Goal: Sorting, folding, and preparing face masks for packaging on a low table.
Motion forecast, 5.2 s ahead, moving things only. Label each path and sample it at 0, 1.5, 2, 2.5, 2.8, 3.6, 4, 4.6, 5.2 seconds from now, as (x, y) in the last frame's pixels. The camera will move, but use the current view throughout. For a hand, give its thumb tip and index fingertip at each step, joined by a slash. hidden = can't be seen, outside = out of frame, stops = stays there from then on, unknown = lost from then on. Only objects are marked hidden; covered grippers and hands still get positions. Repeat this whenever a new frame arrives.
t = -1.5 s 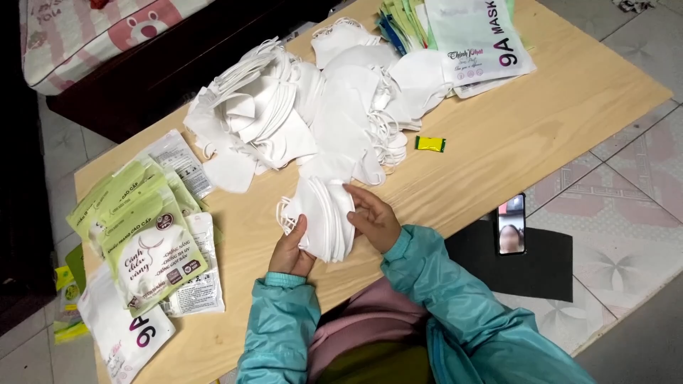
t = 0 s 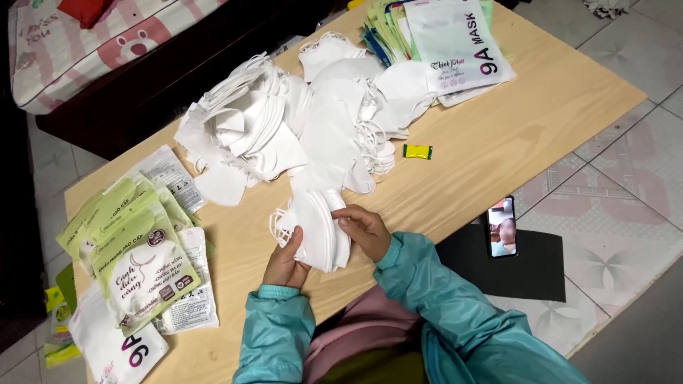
stack of folded white masks: (315, 229) (319, 229) (318, 230) (319, 229) (319, 230) (315, 229) (309, 222) (305, 222) (277, 221)
left hand: (295, 231)/(304, 219) (298, 231)/(304, 219) (296, 231)/(302, 219) (298, 231)/(303, 218) (297, 231)/(303, 219) (321, 242)/(297, 220) (305, 232)/(254, 222) (315, 242)/(298, 234) (293, 231)/(281, 231)
right hand: (341, 222)/(333, 214) (336, 225)/(330, 208) (339, 224)/(331, 201) (338, 226)/(331, 204) (341, 223)/(333, 205) (337, 234)/(337, 204) (332, 234)/(336, 203) (331, 233)/(332, 208) (377, 184)/(375, 169)

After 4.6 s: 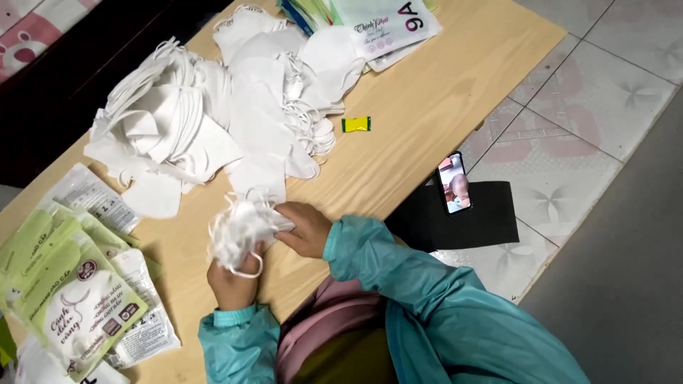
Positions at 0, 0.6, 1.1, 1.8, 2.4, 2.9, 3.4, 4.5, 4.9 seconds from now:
stack of folded white masks: (248, 229) (216, 234) (213, 236) (154, 283) (236, 266) (356, 170) (357, 167) (324, 226) (327, 211)
white 9A mask pouch: (390, 23) (390, 23) (376, 10) (283, 131) (235, 208) (240, 225) (248, 237) (224, 246) (223, 258)
left hand: (264, 247)/(244, 242) (236, 241)/(225, 243) (235, 248)/(218, 236) (183, 285)/(157, 281) (259, 287)/(249, 269) (278, 267)/(251, 245) (237, 285)/(234, 267) (281, 242)/(269, 226) (272, 260)/(263, 237)
right hand: (277, 235)/(274, 209) (316, 174)/(311, 159) (394, 68)/(392, 53) (269, 205)/(257, 173) (265, 279)/(246, 257) (362, 168)/(370, 155) (367, 165)/(369, 146) (326, 217)/(324, 204) (280, 266)/(264, 260)

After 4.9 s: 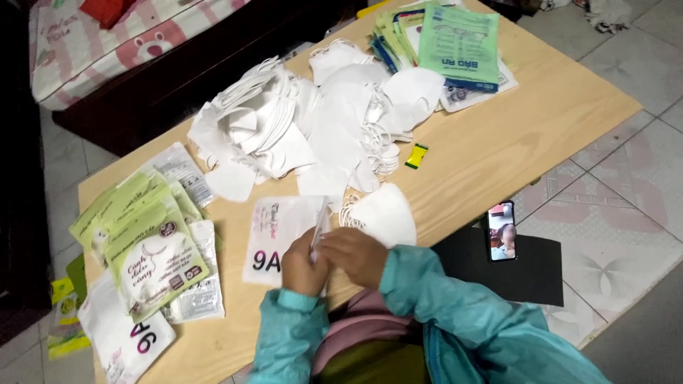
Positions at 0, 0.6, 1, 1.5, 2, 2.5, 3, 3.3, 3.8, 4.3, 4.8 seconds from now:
stack of folded white masks: (382, 217) (382, 217) (375, 220) (383, 224) (346, 245) (346, 243) hidden hidden hidden hidden hidden
white 9A mask pouch: (284, 237) (278, 233) (283, 235) (291, 234) (283, 236) (296, 231) (320, 234) (339, 261) (311, 253) (322, 280) (63, 271)
left hand: (321, 252)/(318, 229) (280, 259)/(278, 237) (289, 249)/(291, 231) (299, 249)/(299, 226) (306, 241)/(302, 222) (327, 238)/(322, 217) (362, 266)/(364, 237) (343, 270)/(312, 231) (274, 260)/(267, 259) (281, 276)/(284, 288) (105, 307)/(70, 286)
right hand: (331, 256)/(317, 247) (312, 265)/(296, 252) (387, 209)/(412, 176) (390, 220)/(395, 198) (356, 236)/(358, 216) (351, 248)/(341, 231) (348, 246)/(341, 239) (354, 252)/(345, 243) (367, 209)/(359, 191) (332, 233)/(332, 240) (352, 225)/(348, 215)

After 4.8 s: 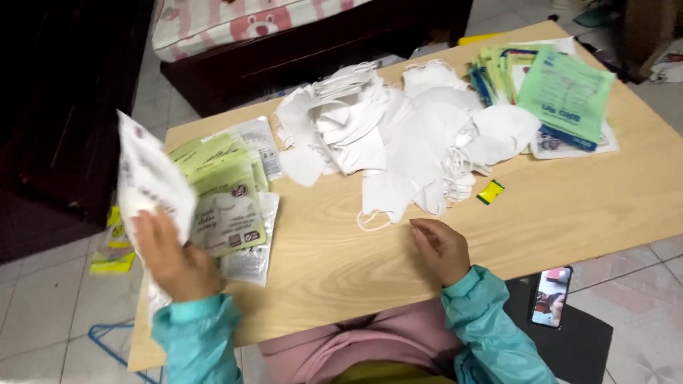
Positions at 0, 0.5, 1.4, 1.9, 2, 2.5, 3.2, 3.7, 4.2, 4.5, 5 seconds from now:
white 9A mask pouch: (153, 192) (209, 209) stops
bundle of nested white masks: (347, 112) (347, 112) (357, 104) (374, 107) (377, 104) (447, 115) (420, 147) (420, 147) (420, 147) (420, 147) hidden
folded white mask: (385, 196) (385, 196) (385, 196) (385, 196) (385, 196) (385, 196) (385, 196) (407, 214) (387, 250) (381, 252) (374, 240)
folded white mask: hidden hidden hidden hidden hidden hidden hidden hidden hidden (412, 139) (417, 159)
left hand: (185, 235)/(167, 206) (297, 212)/(265, 182) (373, 82)/(337, 58) (367, 123)/(358, 91) (365, 120)/(358, 90) (462, 175)/(461, 127) (395, 234)/(386, 209) (380, 246)/(378, 237) (376, 247)/(360, 220) (368, 247)/(349, 216) (353, 232)/(342, 215)
right hand: (414, 233)/(412, 222) (391, 191)/(401, 156) (426, 183)/(426, 149) (428, 181)/(429, 148) (428, 180)/(430, 147) (459, 171)/(468, 153) (447, 228)/(445, 218) (426, 223)/(427, 211) (407, 276)/(403, 256) (433, 158)/(422, 139) (459, 174)/(451, 163)

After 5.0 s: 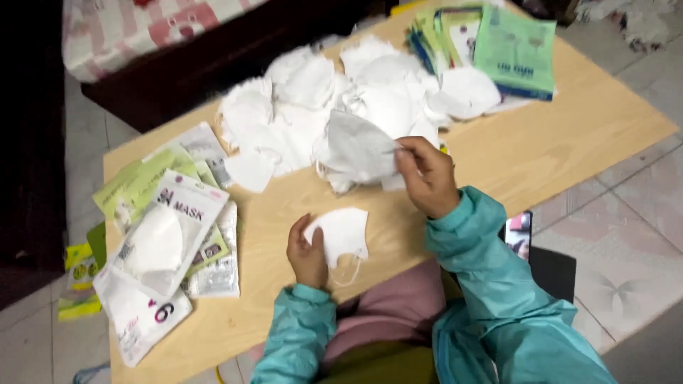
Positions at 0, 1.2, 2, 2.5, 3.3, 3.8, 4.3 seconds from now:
folded white mask: (360, 147) (347, 238) hidden hidden hidden hidden hidden
folded white mask: hidden (360, 156) (373, 228) (348, 242) hidden hidden hidden
folded white mask: hidden hidden (347, 183) (347, 183) (372, 237) (345, 246) (345, 246)
left hand: (318, 230)/(303, 215) (325, 236)/(327, 224) (304, 228)/(326, 229) (326, 235)/(324, 227) (326, 235)/(327, 223) (336, 241)/(327, 219) (333, 243)/(334, 233)
right hand: (403, 156)/(393, 146) (399, 147)/(391, 141) (406, 202)/(401, 197) (350, 226)/(370, 191) (381, 226)/(379, 217) (362, 220)/(362, 212) (370, 180)/(349, 162)

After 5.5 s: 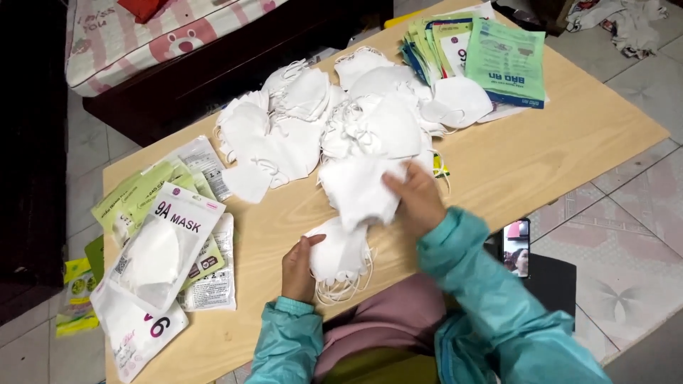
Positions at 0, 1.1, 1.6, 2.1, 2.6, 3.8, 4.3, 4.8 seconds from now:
folded white mask: (361, 189) (338, 247) hidden hidden hidden hidden hidden hidden
folded white mask: (394, 128) (396, 121) (342, 245) (340, 250) (341, 251) hidden hidden hidden
folded white mask: hidden hidden (389, 165) (388, 169) (367, 184) (341, 251) (340, 249) hidden
folded white mask: hidden hidden hidden (392, 126) (392, 126) (405, 121) (464, 85) (339, 246)
left hand: (302, 240)/(321, 238) (325, 251)/(326, 243) (277, 246)/(310, 239) (323, 250)/(305, 226) (303, 242)/(323, 240) (323, 249)/(324, 238) (316, 246)/(322, 239) (314, 244)/(313, 238)
right hand: (385, 173)/(392, 166) (432, 129)/(434, 127) (376, 228)/(374, 221) (416, 155)/(424, 156) (404, 185)/(405, 178) (428, 129)/(433, 127) (496, 89)/(496, 87) (363, 219)/(357, 214)

